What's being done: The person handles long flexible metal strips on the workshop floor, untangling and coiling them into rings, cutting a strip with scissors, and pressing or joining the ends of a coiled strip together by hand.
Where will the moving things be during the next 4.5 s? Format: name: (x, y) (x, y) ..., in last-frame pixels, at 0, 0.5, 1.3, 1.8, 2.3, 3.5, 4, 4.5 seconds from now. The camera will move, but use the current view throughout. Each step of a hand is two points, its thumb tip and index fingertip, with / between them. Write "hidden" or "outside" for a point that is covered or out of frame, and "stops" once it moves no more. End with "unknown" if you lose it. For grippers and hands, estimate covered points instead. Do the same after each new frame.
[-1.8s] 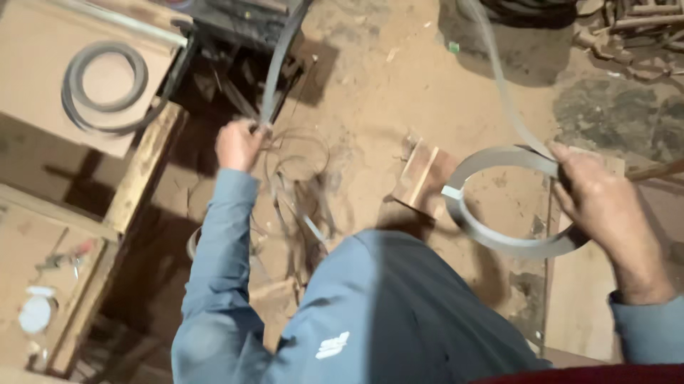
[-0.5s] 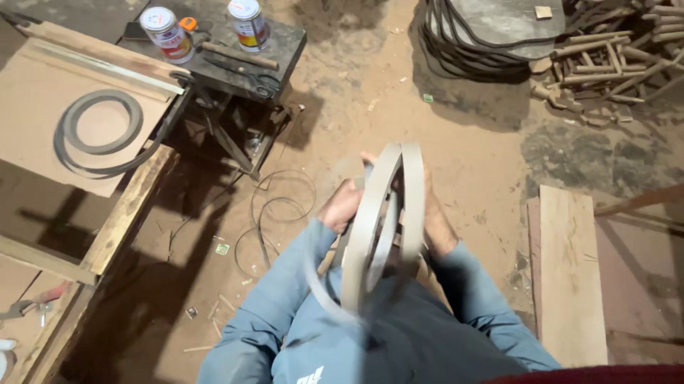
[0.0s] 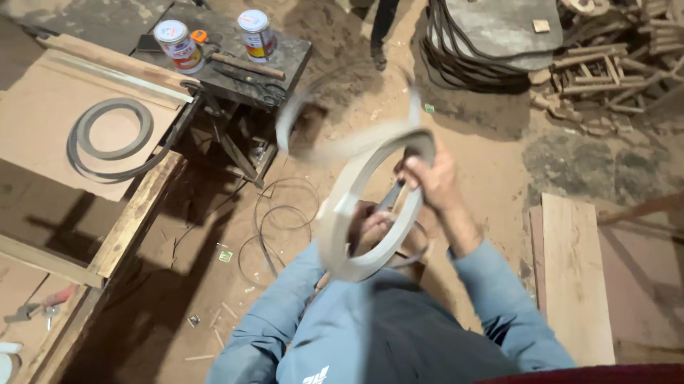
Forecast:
grey strip roll with white tape: (376, 203) (573, 105) (507, 101) hidden hidden hidden hidden (515, 131)
long loose grey strip: (390, 203) (297, 202) (334, 238) (313, 262) (289, 266) (283, 282) (315, 252) (417, 238)
left hand: (376, 223)/(378, 223) (299, 187)/(293, 172) (336, 215)/(323, 210) (298, 282)/(307, 248) (250, 281)/(256, 270) (216, 248)/(201, 254) (236, 236)/(219, 245) (435, 241)/(440, 240)
right hand: (411, 160)/(411, 139) (568, 53)/(558, 47) (511, 47)/(503, 60) unknown

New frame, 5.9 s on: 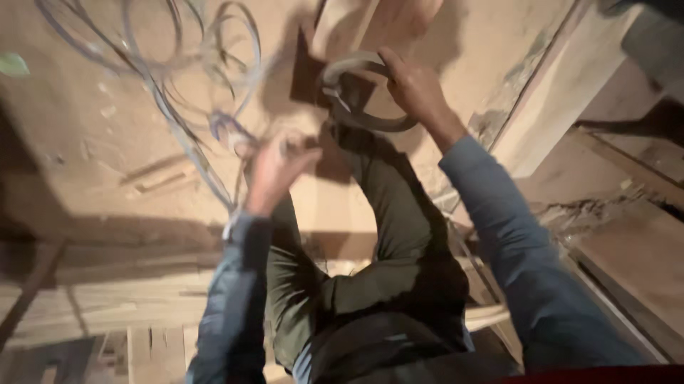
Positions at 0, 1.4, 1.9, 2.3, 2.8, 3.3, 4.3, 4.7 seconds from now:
grey strip roll with white tape: (369, 92) hidden outside stops
long loose grey strip: (203, 139) (254, 71) (294, 114) (231, 171) (219, 253) (106, 273) (139, 365) outside
left hand: (315, 150)/(300, 135) (268, 43)/(276, 67) (298, 137)/(293, 117) (222, 227)/(218, 222) (99, 215)/(124, 186) (89, 285)/(149, 284) outside outside

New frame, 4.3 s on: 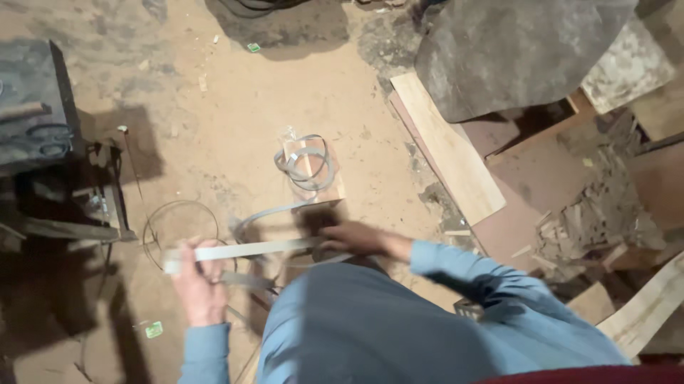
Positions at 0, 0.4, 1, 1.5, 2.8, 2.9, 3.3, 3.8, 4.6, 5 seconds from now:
long loose grey strip: (251, 250) (268, 249) (257, 215) (217, 288) (193, 292) (197, 290) (234, 241) (267, 192) (271, 252) outside
left hand: (185, 245)/(200, 238) (223, 230)/(242, 230) (247, 246)/(241, 228) (188, 315)/(208, 247) (211, 296)/(166, 276) (213, 296)/(153, 282) (250, 235)/(208, 215) (291, 184)/(241, 155) (188, 310)/(234, 286) unknown
right hand: (325, 249)/(324, 241) (331, 216)/(316, 211) (201, 180)/(200, 184) (235, 279)/(236, 268) (241, 282)/(215, 278) (243, 275)/(224, 276) (262, 235)/(248, 240) (290, 195)/(265, 195) (287, 246)/(290, 249) (278, 245)/(285, 238)

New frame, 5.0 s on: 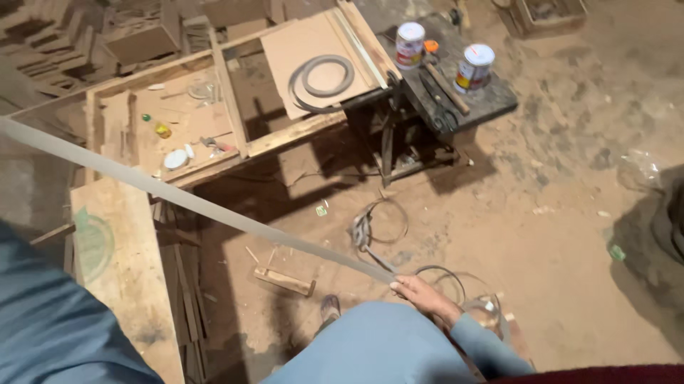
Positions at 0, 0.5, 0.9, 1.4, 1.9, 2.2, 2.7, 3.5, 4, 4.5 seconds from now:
long loose grey strip: (214, 211) (339, 235) (270, 181) (338, 232) (298, 204) (323, 247) (308, 242) (353, 264) (319, 245) (346, 258)
right hand: (390, 283)/(397, 291) (343, 237)/(351, 251) (396, 260)/(402, 274) (335, 232)/(342, 247) (405, 258)/(415, 278) (357, 251)/(360, 264) (376, 272)/(390, 289) (355, 266)/(362, 281) (396, 286)/(400, 301) (411, 291)/(416, 310)

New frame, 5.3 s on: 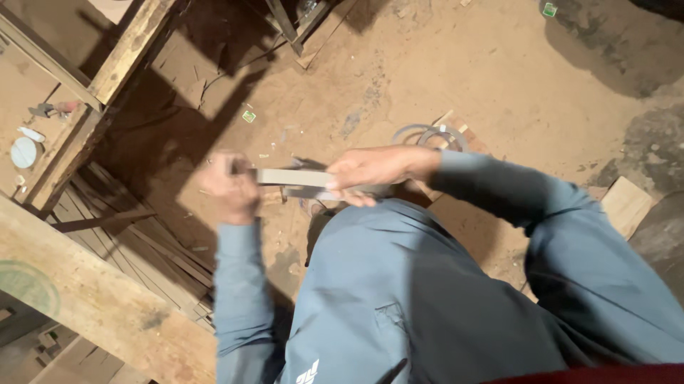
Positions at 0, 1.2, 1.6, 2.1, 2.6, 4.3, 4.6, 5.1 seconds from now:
long loose grey strip: (291, 179) (298, 191) (229, 166) (238, 172) (241, 158) (267, 120) (265, 126) (268, 119)
large black scissors: hidden hidden hidden hidden hidden (346, 54) (337, 123) (321, 123)
left hand: (242, 163)/(243, 167) (264, 158)/(265, 168) (148, 136)/(161, 151) (193, 163)/(207, 173) (256, 163)/(265, 156) (249, 96)/(258, 94) (252, 84)/(260, 82) (265, 95)/(272, 93)
right hand: (331, 187)/(343, 200) (271, 182)/(291, 191) (290, 168)/(302, 182) (286, 183)/(300, 195) (277, 177)/(284, 185) (334, 24)/(340, 50) (360, 121)/(354, 151) (334, 122)/(335, 146)

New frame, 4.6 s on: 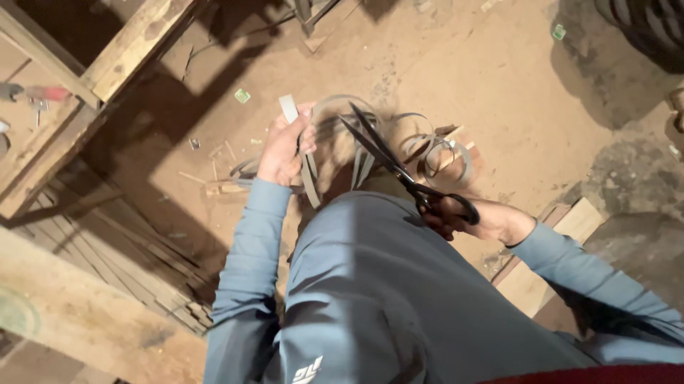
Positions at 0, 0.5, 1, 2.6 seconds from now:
long loose grey strip: (315, 160) (327, 160) (330, 159) (273, 191)
large black scissors: (404, 176) (384, 172) (375, 163) hidden
left hand: (307, 113)/(314, 110) (329, 135)/(334, 131) (332, 139)/(335, 134) (100, 252)/(104, 254)
right hand: (452, 199)/(424, 213) (423, 196)/(405, 205) (409, 190)/(398, 197) unknown

